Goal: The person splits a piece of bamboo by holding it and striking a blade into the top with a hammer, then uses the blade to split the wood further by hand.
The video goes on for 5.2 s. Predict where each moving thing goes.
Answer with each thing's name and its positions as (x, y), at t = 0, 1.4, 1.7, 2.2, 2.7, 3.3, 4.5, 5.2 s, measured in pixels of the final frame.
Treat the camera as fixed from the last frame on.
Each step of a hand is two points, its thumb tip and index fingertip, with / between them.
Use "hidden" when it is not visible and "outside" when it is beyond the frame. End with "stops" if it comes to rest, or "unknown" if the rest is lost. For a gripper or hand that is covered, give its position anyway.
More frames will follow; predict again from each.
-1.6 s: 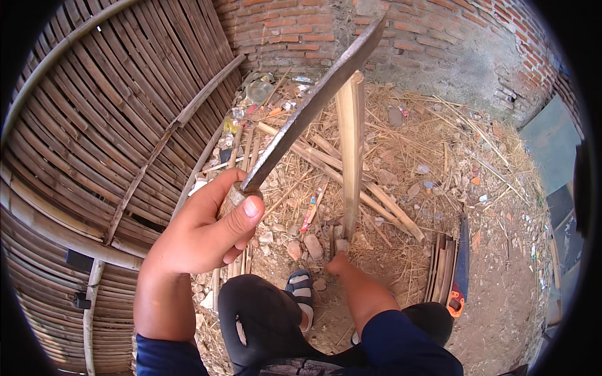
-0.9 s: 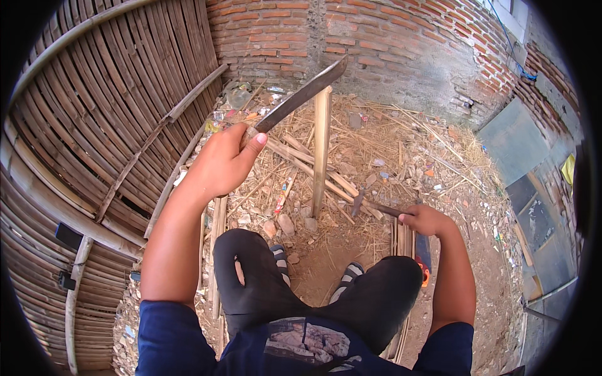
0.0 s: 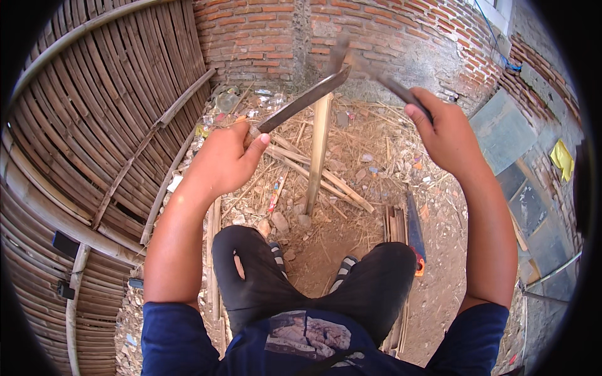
machete with wooden handle: (296, 104) (309, 117) (310, 118) (306, 121) (303, 120) (302, 120) (297, 123) (298, 126)
hammer with dark handle: (384, 82) (417, 57) (390, 97) (439, 55) (429, 58) (444, 54) (378, 103) (406, 61)
left hand: (267, 137)/(241, 149) (282, 146)/(252, 157) (282, 146)/(254, 154) (272, 165)/(246, 159) (270, 161)/(243, 156) (266, 162)/(241, 156) (258, 162)/(238, 157) (259, 166)/(240, 160)
right hand: (407, 108)/(412, 97) (430, 95)/(436, 99) (409, 129)/(421, 130) (443, 95)/(448, 100) (439, 91)/(448, 100) (441, 89)/(449, 99) (397, 133)/(410, 132) (421, 88)/(433, 102)

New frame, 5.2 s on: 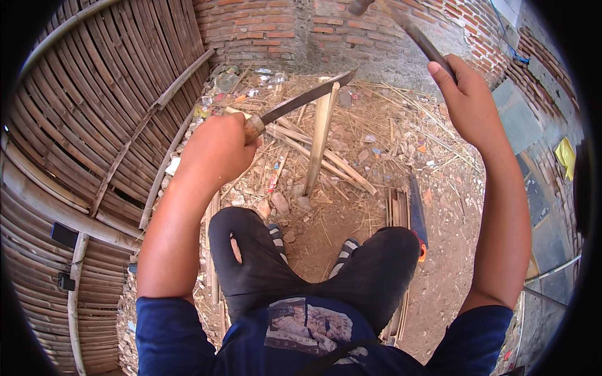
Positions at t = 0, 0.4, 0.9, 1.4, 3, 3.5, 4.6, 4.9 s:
machete with wooden handle: (297, 102) (295, 104) (295, 105) (292, 106) (294, 109) (295, 109) (305, 123) (313, 135)
hammer with dark handle: (416, 36) (399, 68) (401, 56) (405, 39) (432, 43) (380, 88) (397, 79) (411, 94)
long bamboo piece: (319, 141) (318, 142) (316, 143) (315, 143) (310, 144) (310, 144) (302, 151) (305, 153)
left hand: (255, 143)/(234, 138) (252, 145)/(233, 139) (251, 149)/(231, 143) (249, 149)/(229, 145) (254, 149)/(238, 145) (246, 152)/(238, 148) (269, 165)/(255, 152) (283, 181)/(267, 164)
right hand: (432, 64)/(444, 81) (421, 93)/(434, 104) (424, 84)/(439, 95) (428, 72)/(438, 77) (426, 80)/(437, 95) (406, 111)/(422, 117) (415, 115)/(427, 122) (423, 123)/(425, 137)

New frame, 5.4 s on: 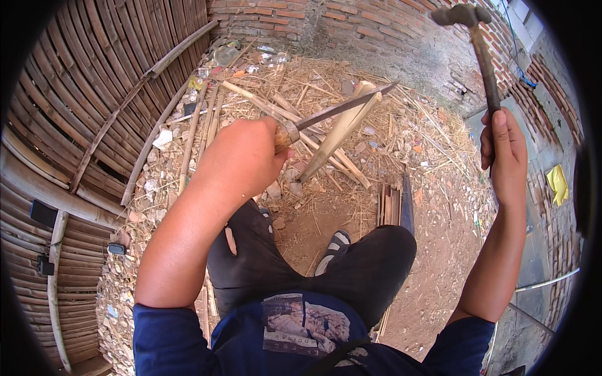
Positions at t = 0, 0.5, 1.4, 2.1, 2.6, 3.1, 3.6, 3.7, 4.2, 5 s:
machete with wooden handle: (334, 111) (324, 98) (313, 96) (304, 96) (303, 97) (300, 96) (302, 101) (300, 101) (302, 98) (293, 95)
hammer with dark handle: (486, 68) (468, 69) (458, 50) (400, 89) (414, 79) (400, 59) (432, 52) (488, 44) (479, 44) (435, 54)
long bamboo piece: (337, 136) (338, 132) (334, 132) (329, 132) (329, 134) (325, 133) stops
left hand: (288, 153)/(260, 147) (267, 138)/(247, 129) (253, 136)/(236, 126) (243, 135)/(228, 124) (240, 135)/(225, 125) (239, 134)/(227, 125) (241, 142)/(229, 135) (240, 142)/(229, 134) (241, 140)/(227, 130) (228, 135)/(219, 125)
right hand: (495, 109)/(480, 124) (473, 109)/(466, 129) (469, 87)/(465, 111) (422, 111)/(430, 128) (437, 103)/(442, 122) (429, 99)/(429, 121) (453, 97)/(450, 119) (479, 85)/(468, 107) (462, 90)/(455, 110) (454, 91)/(452, 116)

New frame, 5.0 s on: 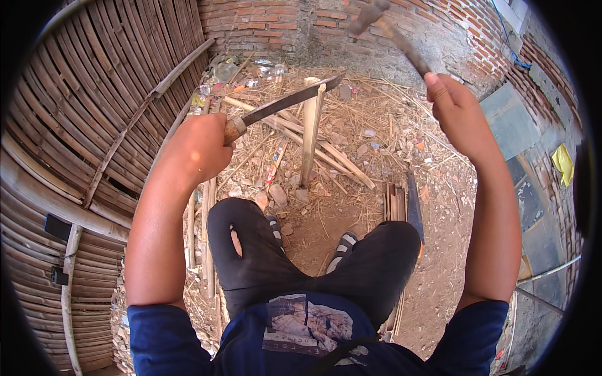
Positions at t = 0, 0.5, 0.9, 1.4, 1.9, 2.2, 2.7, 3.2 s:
machete with wooden handle: (280, 104) (282, 106) (279, 110) (275, 111) (276, 118) (277, 129) (281, 137) (282, 134)
hammer with dark handle: (405, 47) (428, 22) (395, 39) (430, 22) (430, 30) (377, 72) (373, 94) (348, 170)
left hand: (226, 145)/(217, 136) (226, 147)/(218, 141) (222, 151)/(213, 144) (221, 154)/(212, 146) (221, 159)/(213, 151) (223, 167)/(215, 159) (228, 174)/(224, 166) (243, 167)/(229, 163)
right hand: (427, 78)/(432, 104) (427, 61)/(429, 84) (421, 70)/(429, 89) (432, 59)/(435, 84) (425, 71)/(428, 96) (397, 98)/(407, 118) (384, 119)/(392, 137) (362, 183)/(366, 194)

